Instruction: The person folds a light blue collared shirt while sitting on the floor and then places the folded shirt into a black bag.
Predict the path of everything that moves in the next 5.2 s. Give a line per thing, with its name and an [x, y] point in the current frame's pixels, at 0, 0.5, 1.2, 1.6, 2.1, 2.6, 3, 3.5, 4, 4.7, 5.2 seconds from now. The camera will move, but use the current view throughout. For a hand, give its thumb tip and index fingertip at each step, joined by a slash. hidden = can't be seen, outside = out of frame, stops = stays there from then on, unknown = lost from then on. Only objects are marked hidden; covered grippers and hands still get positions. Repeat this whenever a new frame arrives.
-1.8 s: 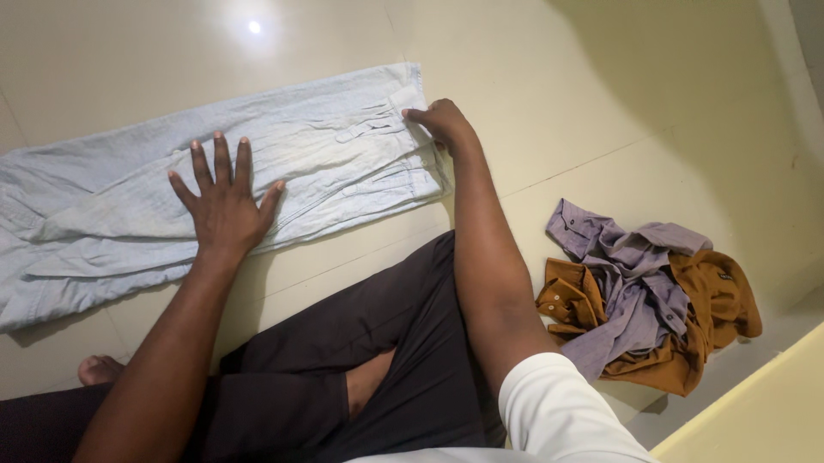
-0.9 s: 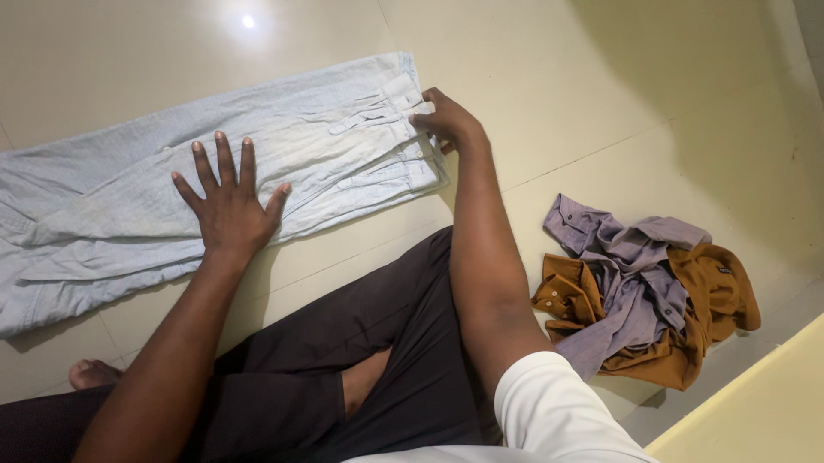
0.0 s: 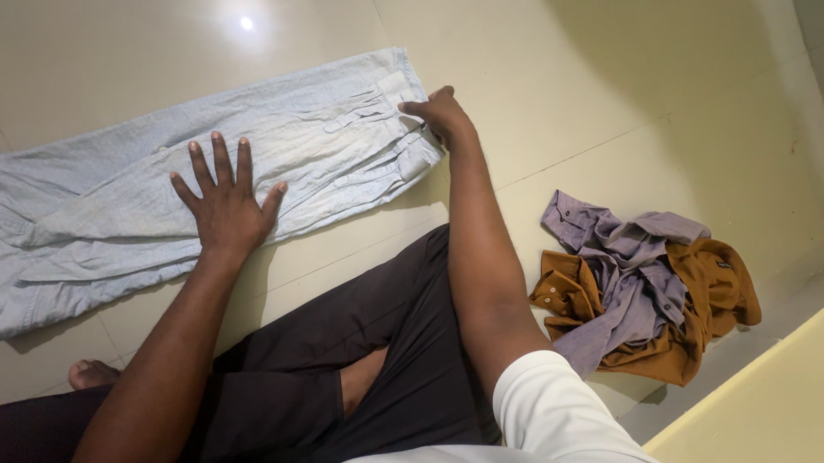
light blue collared shirt: [221, 188] [216, 191] [186, 195] [145, 212] [120, 211] [116, 211] [112, 209] [146, 221] [166, 225] [154, 220] [154, 221]
left hand: [282, 187]/[242, 143] [281, 186]/[241, 144] [292, 194]/[256, 149] [236, 157]/[249, 137] [185, 169]/[214, 156] [170, 186]/[189, 172] [173, 173]/[204, 162] [210, 183]/[244, 168] [188, 194]/[204, 196] [245, 228]/[212, 229] [242, 225]/[236, 234]
right hand: [401, 106]/[435, 102] [394, 112]/[407, 106] [404, 118]/[411, 107] [332, 108]/[350, 75] [301, 132]/[309, 131] [240, 167]/[241, 127] [249, 159]/[245, 128] [273, 168]/[267, 144] [250, 223]/[263, 220] [278, 175]/[278, 139] [281, 263]/[262, 230]

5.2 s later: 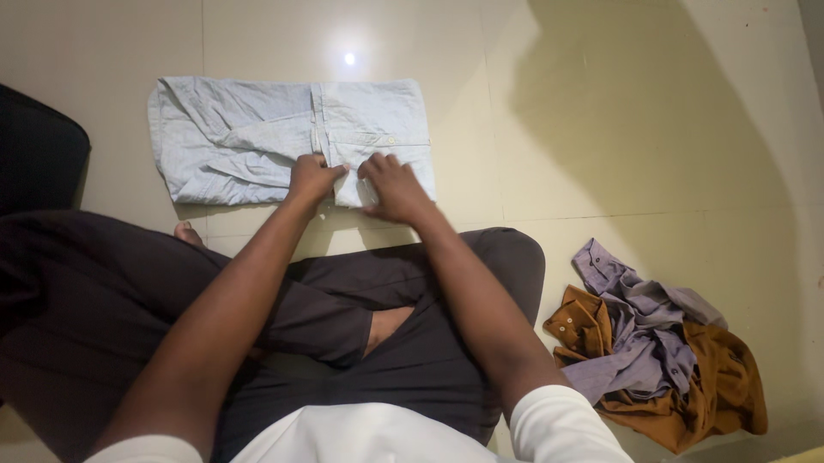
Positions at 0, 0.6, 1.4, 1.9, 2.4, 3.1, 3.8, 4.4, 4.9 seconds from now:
left hand: [348, 169]/[338, 176] [342, 154]/[350, 167] [357, 185]/[354, 165] [352, 175]/[348, 175] [315, 153]/[301, 148] [344, 90]/[322, 104] [377, 133]/[361, 95] [375, 130]/[358, 90] [370, 131]/[344, 92]
right hand: [369, 206]/[366, 175] [363, 178]/[377, 165] [375, 176]/[373, 183] [362, 205]/[368, 177] [363, 191]/[363, 188] [366, 155]/[371, 131] [391, 110]/[407, 85] [381, 115]/[390, 89] [380, 116]/[390, 89]

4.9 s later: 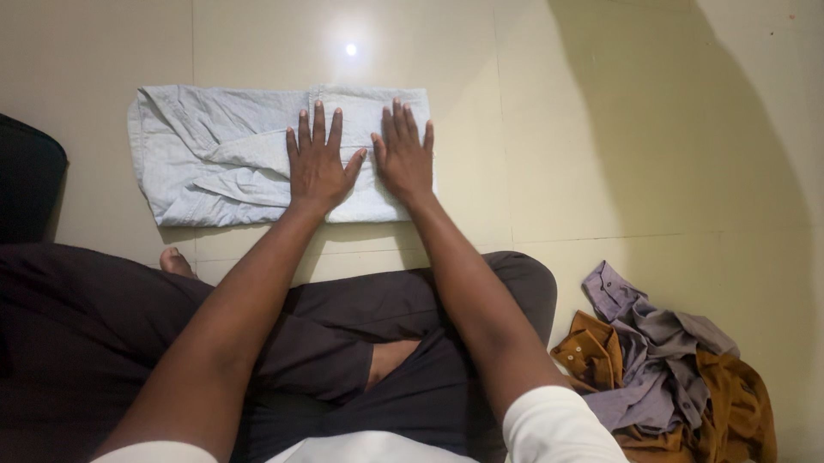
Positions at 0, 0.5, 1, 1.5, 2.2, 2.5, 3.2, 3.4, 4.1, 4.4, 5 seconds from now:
light blue collared shirt: [283, 156] [282, 154] [280, 160] [280, 160] [280, 159] [281, 157] [278, 156] [279, 155] [277, 151] [280, 157] [363, 158]
left hand: [364, 153]/[336, 110] [328, 182]/[310, 186] [341, 193]/[322, 189] [337, 193]/[313, 191] [329, 178]/[309, 180] [325, 189]/[302, 182] [367, 184]/[346, 143] [376, 174]/[349, 130] [367, 158]/[333, 113] [364, 161]/[328, 118] [355, 170]/[339, 140]
right hand: [374, 136]/[386, 107] [396, 148]/[397, 140] [424, 205]/[433, 198] [388, 182]/[394, 153] [354, 146]/[354, 140] [355, 149]/[356, 133] [375, 147]/[379, 117] [376, 148]/[383, 117] [416, 132]/[431, 128] [410, 141]/[415, 148] [486, 145]/[495, 148]

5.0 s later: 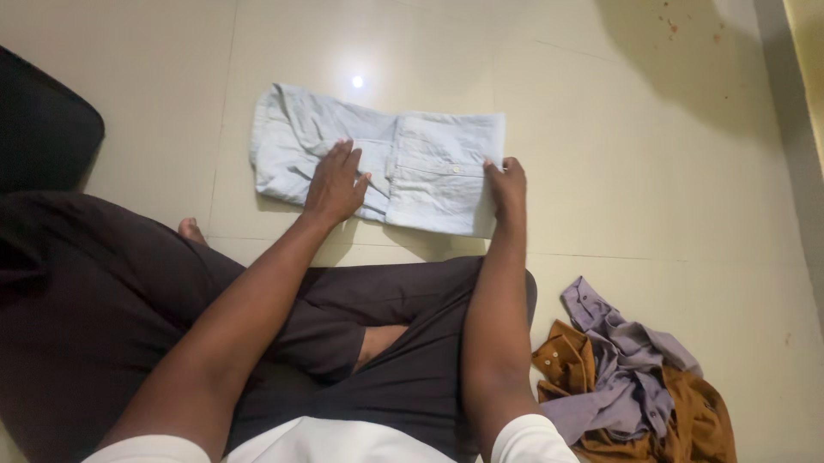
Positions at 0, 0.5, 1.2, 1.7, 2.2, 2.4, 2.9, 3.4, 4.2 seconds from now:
light blue collared shirt: [377, 165] [366, 153] [346, 146] [352, 150] [358, 150] [351, 105] [364, 169] [361, 174] [362, 190]
left hand: [369, 174]/[358, 146] [323, 140]/[360, 144] [304, 141]/[331, 127] [313, 149]/[301, 126] [319, 144]/[309, 142] [280, 95]/[326, 104] [289, 102]/[313, 119] [318, 173]/[300, 171] [321, 154]/[308, 152]
right hand: [488, 163]/[495, 167] [401, 111]/[422, 109] [367, 159]/[374, 132] [366, 162]/[374, 138] [390, 144]/[391, 132] [380, 164]/[373, 128] [353, 234]/[350, 199] [414, 191]/[426, 185] [418, 170]/[425, 164]

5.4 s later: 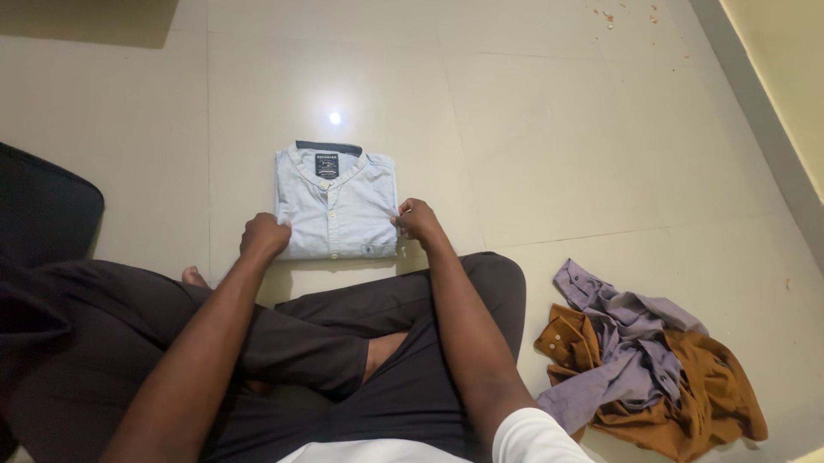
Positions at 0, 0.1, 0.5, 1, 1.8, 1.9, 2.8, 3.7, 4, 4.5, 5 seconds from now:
left hand: [289, 224]/[276, 227] [291, 220]/[276, 222] [298, 211]/[277, 211] [291, 169]/[280, 173] [300, 226]/[281, 229] [298, 228]/[280, 232] [286, 172]/[275, 182] [293, 216]/[275, 221] [296, 218]/[273, 219] [292, 216]/[275, 216] [292, 223]/[274, 229]
right hand: [393, 220]/[400, 218] [391, 213]/[403, 212] [396, 200]/[405, 201] [393, 178]/[399, 181] [392, 215]/[401, 209] [390, 225]/[403, 217] [383, 186]/[393, 185] [380, 228]/[396, 224] [378, 230]/[395, 228] [382, 217]/[389, 218] [389, 228]/[399, 230]

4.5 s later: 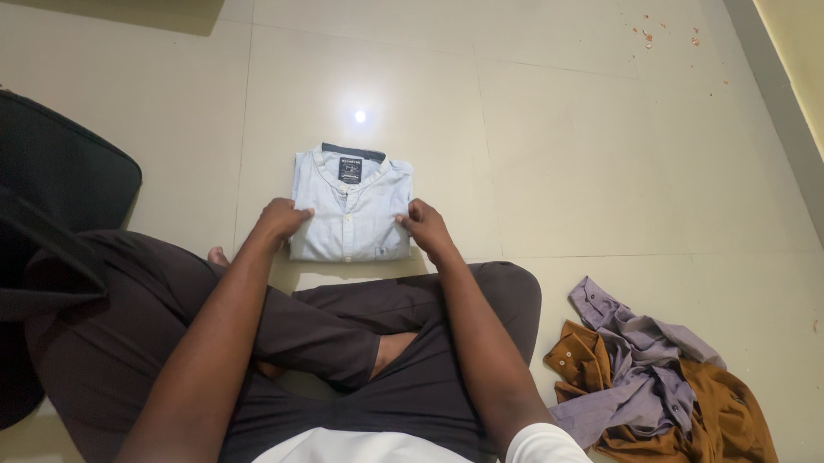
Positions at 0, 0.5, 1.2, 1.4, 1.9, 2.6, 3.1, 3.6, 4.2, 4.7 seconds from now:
light blue collared shirt: [352, 206] [351, 208] [350, 209] [351, 212] [350, 206] [345, 214] [344, 214] [344, 208] [346, 206] [366, 188]
left hand: [312, 212]/[295, 212] [311, 220]/[293, 224] [307, 200]/[291, 208] [310, 177]/[297, 185] [301, 172]/[289, 176] [344, 208]/[318, 176] [349, 218]/[326, 184] [338, 214]/[307, 181] [323, 231]/[294, 235] [348, 227]/[353, 204]
right hand: [399, 219]/[406, 221] [405, 231]/[414, 233] [401, 206]/[412, 209] [401, 194]/[412, 193] [401, 186]/[411, 190] [360, 207]/[385, 178] [351, 221]/[369, 188] [372, 198]/[380, 184] [392, 204]/[407, 205] [387, 192]/[395, 176]

